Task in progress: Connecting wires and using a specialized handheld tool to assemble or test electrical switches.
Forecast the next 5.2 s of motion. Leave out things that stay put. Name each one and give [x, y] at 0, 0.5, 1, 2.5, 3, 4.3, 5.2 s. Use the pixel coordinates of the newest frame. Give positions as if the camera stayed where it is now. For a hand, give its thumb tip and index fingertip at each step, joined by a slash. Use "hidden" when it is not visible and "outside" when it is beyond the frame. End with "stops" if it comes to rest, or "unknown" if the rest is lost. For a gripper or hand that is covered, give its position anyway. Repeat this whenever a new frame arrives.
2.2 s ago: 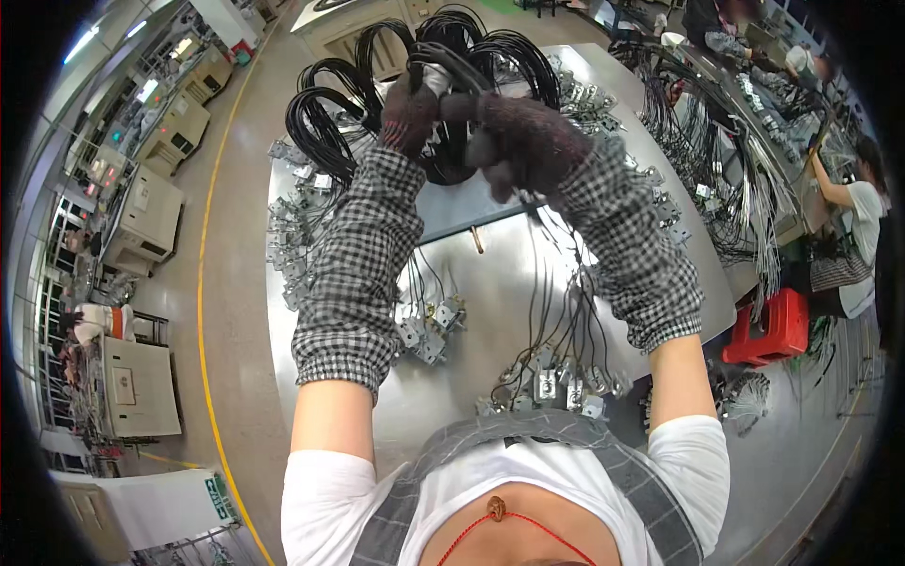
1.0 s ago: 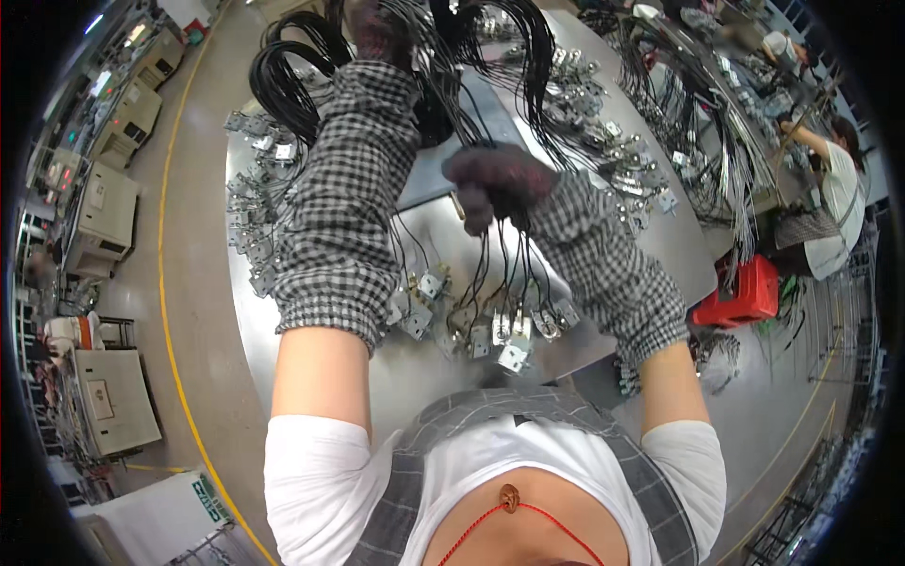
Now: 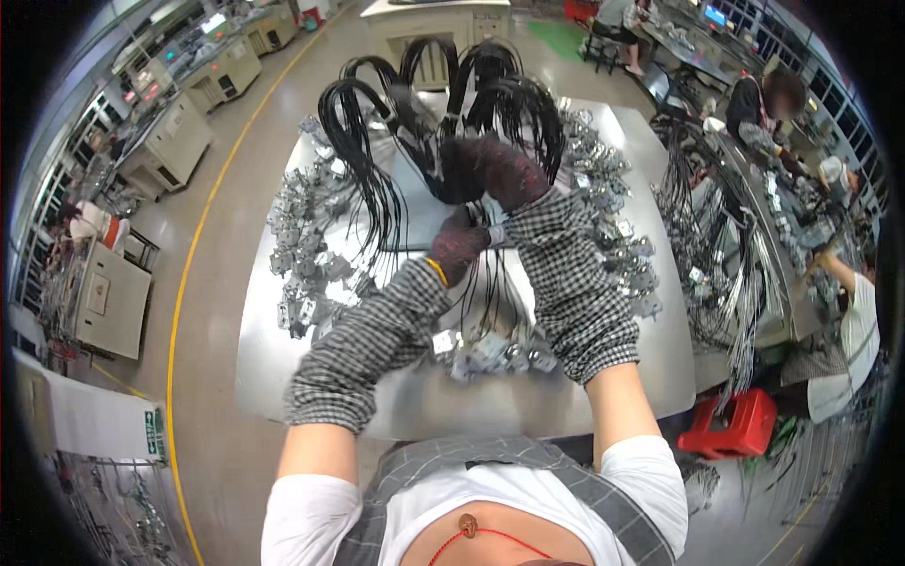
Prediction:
left hand: [486, 228]/[484, 213] [499, 221]/[494, 210] [493, 203]/[478, 197] [221, 399]/[222, 400] [196, 307]/[200, 307] [356, 130]/[362, 134] [397, 88]/[415, 79]
right hand: [458, 166]/[446, 144] [394, 124]/[384, 99] [461, 130]/[450, 117] [159, 291]/[152, 276] [170, 240]/[175, 230] [334, 122]/[331, 127] [325, 128]/[322, 131]

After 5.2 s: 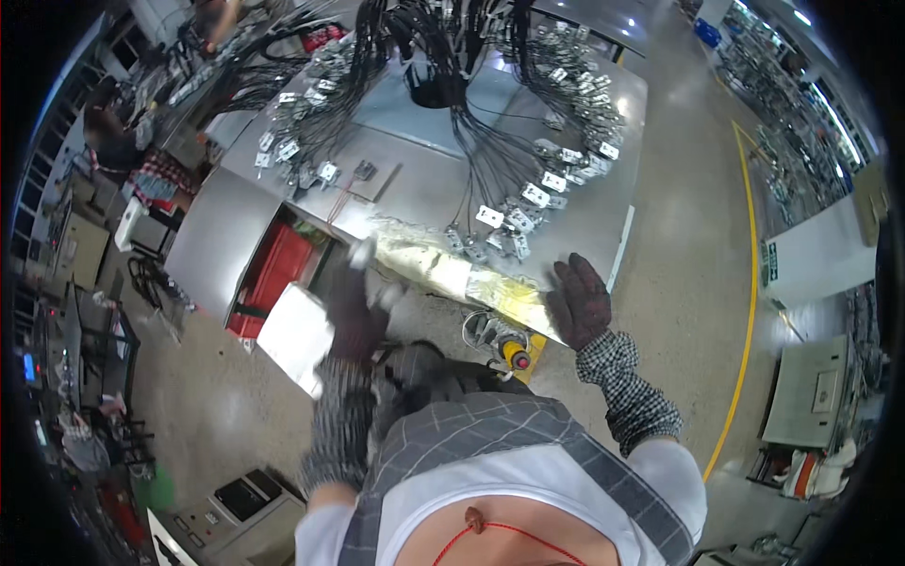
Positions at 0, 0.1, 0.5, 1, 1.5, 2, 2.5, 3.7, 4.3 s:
metal switch with black wire: hidden hidden hidden hidden hidden hidden hidden [345, 135] [317, 144]
left hand: [404, 288]/[375, 248] [448, 247]/[423, 198] [539, 243]/[536, 199] [376, 89]/[355, 83] [401, 77]/[393, 74] [385, 63]/[385, 55] [378, 66]/[379, 63] [331, 107]/[355, 76] [332, 136]/[349, 116]
right hand: [555, 298]/[564, 269] [556, 298]/[565, 270] [570, 293]/[582, 280] [477, 114]/[525, 84] [487, 116]/[514, 111] [484, 116]/[506, 115] [496, 114]/[508, 116] [471, 141]/[492, 121] [329, 172]/[353, 153]

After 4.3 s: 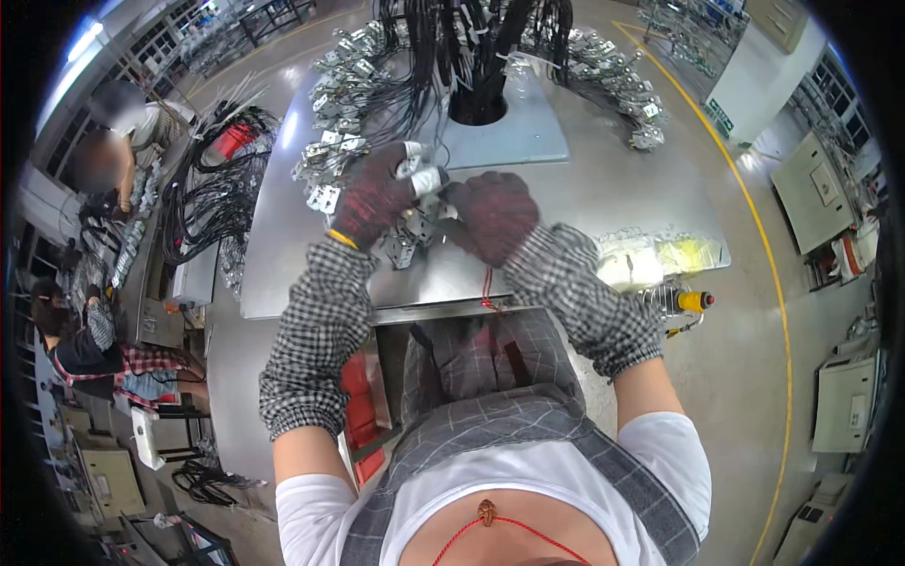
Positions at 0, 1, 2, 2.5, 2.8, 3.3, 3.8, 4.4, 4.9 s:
yellow-taped electric screwdriver: [687, 301] [704, 292] [573, 125] [554, 141] [554, 141] [547, 136] stops
metal switch with black wire: [427, 202] [456, 214] [483, 193] [493, 200] stops
left hand: [433, 186]/[422, 158] [465, 221]/[453, 186] [491, 218]/[483, 179] [504, 227]/[491, 185] [449, 213]/[442, 155] [413, 249]/[417, 213] [418, 269]/[426, 240] [398, 233]/[387, 205] [418, 257]/[423, 240]
right hand: [450, 233]/[461, 197] [691, 292]/[699, 281] [583, 102]/[558, 85] [551, 132]/[558, 96] [542, 135]/[565, 89] [533, 122]/[563, 76] [524, 128]/[548, 85] [530, 123]/[565, 73] [525, 130]/[549, 81]

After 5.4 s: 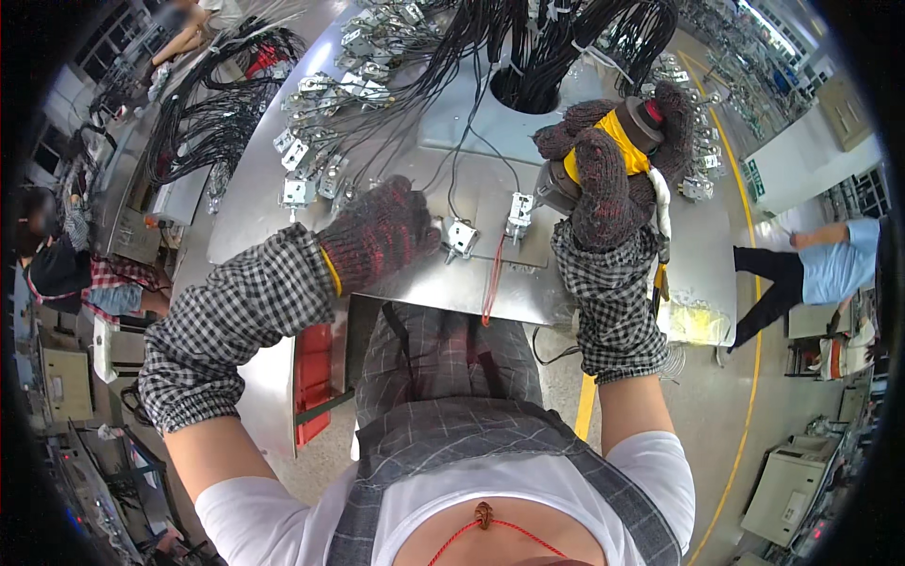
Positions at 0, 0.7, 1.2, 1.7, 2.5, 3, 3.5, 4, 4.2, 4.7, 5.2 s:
yellow-taped electric screwdriver: [605, 149] [637, 144] [642, 162] [641, 163] [599, 187] [623, 174] [648, 175] [649, 174] [644, 169] [634, 173] [623, 172]
metal switch with black wire: [460, 238] [497, 208] [516, 195] [533, 205] [530, 213] [546, 208] [546, 208] hidden hidden hidden hidden
metal switch with black wire: hidden hidden hidden hidden hidden [492, 225] [517, 191] [523, 192] [533, 204] stops
left hand: [412, 247]/[420, 228] [521, 251]/[517, 184] [530, 234]/[520, 179] [542, 246]/[531, 185] [502, 231]/[512, 196] [479, 250]/[492, 213] [511, 225]/[517, 173] [516, 223]/[523, 176] [521, 232]/[530, 179] [522, 236]/[528, 187] [519, 234]/[525, 184]
right hand: [611, 131]/[622, 88] [677, 120]/[644, 94] [655, 133]/[709, 109] [628, 150]/[698, 116] [546, 191]/[583, 158] [601, 156]/[686, 110] [624, 165]/[684, 133] [608, 170]/[666, 139] [654, 144]/[706, 120] [607, 163]/[693, 125] [602, 148]/[682, 116]

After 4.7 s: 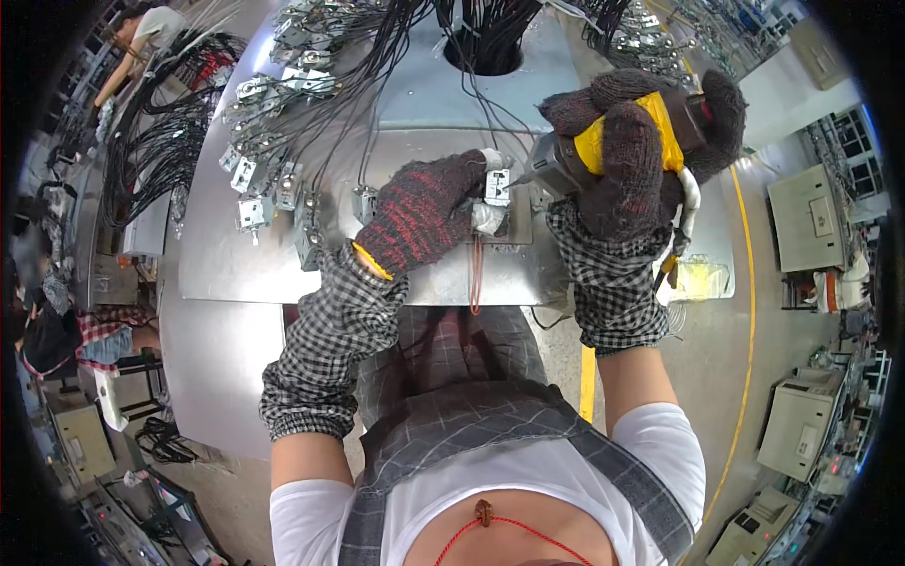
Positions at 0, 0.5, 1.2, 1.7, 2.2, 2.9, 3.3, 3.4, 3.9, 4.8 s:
yellow-taped electric screwdriver: [619, 141] [604, 140] [606, 132] [596, 123] [622, 131] [598, 129] [641, 121] [635, 125] [580, 92] [605, 107]
metal switch with black wire: [308, 249] [308, 249] [349, 263] [443, 221] [499, 185] [530, 203] stops
metal switch with black wire: [365, 202] [365, 202] [365, 202] [365, 202] [365, 202] [404, 204] [447, 166] [491, 155] [470, 157] [488, 177]
left hand: [496, 215]/[494, 160] [491, 213]/[490, 157] [355, 245]/[342, 206] [455, 249]/[445, 183] [498, 216]/[493, 160] [427, 224]/[420, 162] [473, 195]/[466, 135] [508, 190]/[498, 129] [492, 191]/[479, 132] [401, 223]/[363, 169]
right hand: [584, 132]/[685, 79] [576, 116]/[666, 66] [569, 140]/[618, 74] [594, 96]/[675, 51] [592, 131]/[658, 77] [595, 109]/[657, 58] [673, 87]/[729, 69] [673, 102]/[716, 67] [599, 90]/[591, 34] [592, 96]/[650, 50]

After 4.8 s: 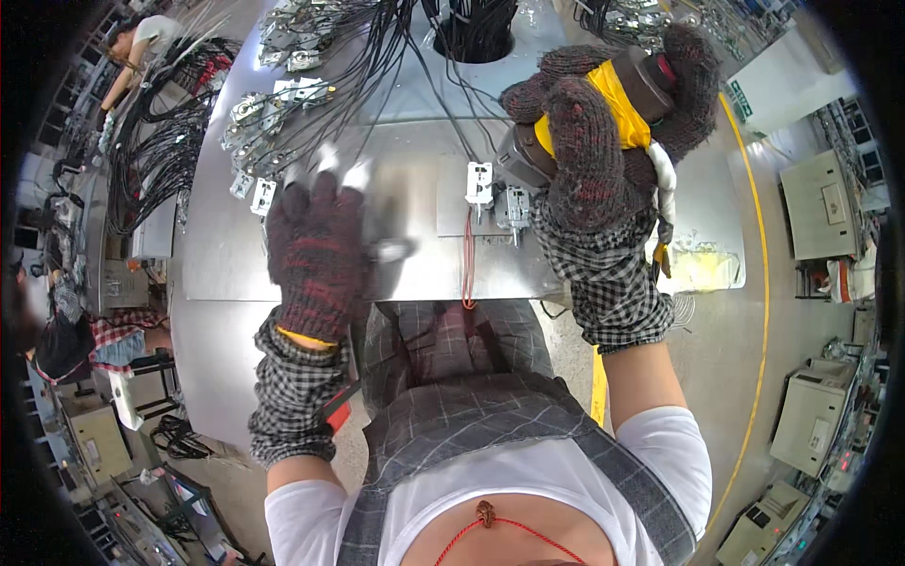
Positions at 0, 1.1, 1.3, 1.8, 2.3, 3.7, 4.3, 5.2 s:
yellow-taped electric screwdriver: [588, 116] [585, 107] [591, 123] [606, 109] [616, 112] [588, 162] [586, 144] [585, 133]
metal switch with black wire: hidden [422, 220] [436, 213] [453, 205] [468, 171] [483, 194] stops
metal switch with black wire: hidden hidden hidden hidden hidden [420, 202] [420, 202] [446, 227]
left hand: [397, 230]/[358, 180] [427, 242]/[421, 186] [441, 241]/[433, 182] [477, 227]/[470, 171] [481, 203]/[469, 144] outside [389, 261]/[398, 222] [457, 247]/[450, 190]
right hand: [572, 108]/[636, 52] [553, 127]/[579, 74] [545, 129]/[584, 64] [588, 97]/[647, 38] [582, 106]/[652, 53] [641, 134]/[578, 96] [558, 149]/[581, 100] [550, 137]/[585, 77]

